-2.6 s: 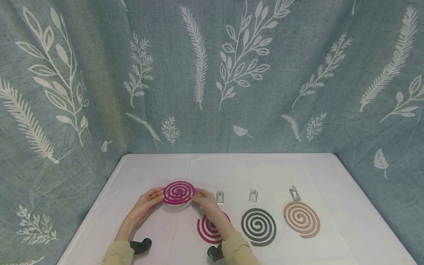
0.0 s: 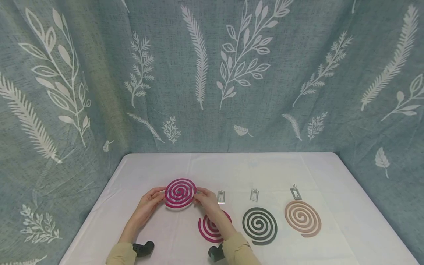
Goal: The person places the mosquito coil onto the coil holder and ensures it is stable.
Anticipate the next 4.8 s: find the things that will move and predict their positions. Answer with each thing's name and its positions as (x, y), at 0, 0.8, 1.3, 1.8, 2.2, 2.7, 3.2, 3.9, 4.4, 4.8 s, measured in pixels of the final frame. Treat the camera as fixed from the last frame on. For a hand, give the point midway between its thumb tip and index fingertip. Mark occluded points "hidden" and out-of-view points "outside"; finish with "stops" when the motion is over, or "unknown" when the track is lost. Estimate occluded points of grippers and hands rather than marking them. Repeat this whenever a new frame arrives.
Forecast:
left hand: (159, 189) (158, 188) (158, 189) (155, 187) (151, 185) (156, 178) (178, 181) (200, 209) (200, 219) (200, 217)
right hand: (187, 189) (187, 190) (188, 189) (188, 189) (188, 190) (198, 194) (214, 197) (224, 212) (223, 219) (222, 221)

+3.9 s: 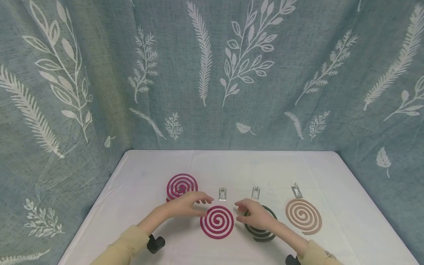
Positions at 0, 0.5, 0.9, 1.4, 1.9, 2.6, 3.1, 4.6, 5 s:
magenta mosquito coil: (217, 222) (217, 222) (217, 222) (218, 221) (219, 222) (219, 219) (220, 210) (222, 175) (222, 172)
left hand: (202, 206) (202, 215) (202, 214) (202, 215) (202, 216) (201, 215) (201, 205) (201, 175) (202, 174)
right hand: (226, 209) (224, 216) (224, 218) (222, 218) (221, 217) (221, 214) (223, 204) (229, 174) (228, 172)

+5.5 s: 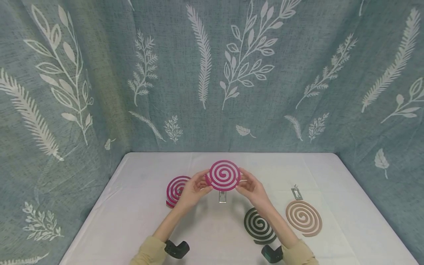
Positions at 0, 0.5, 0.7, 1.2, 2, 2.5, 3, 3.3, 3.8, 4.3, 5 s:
magenta mosquito coil: (224, 175) (224, 177) (224, 178) (224, 183) (223, 187) stops
left hand: (203, 177) (205, 178) (205, 179) (205, 185) (205, 188) stops
right hand: (228, 176) (228, 177) (228, 178) (227, 182) (226, 187) stops

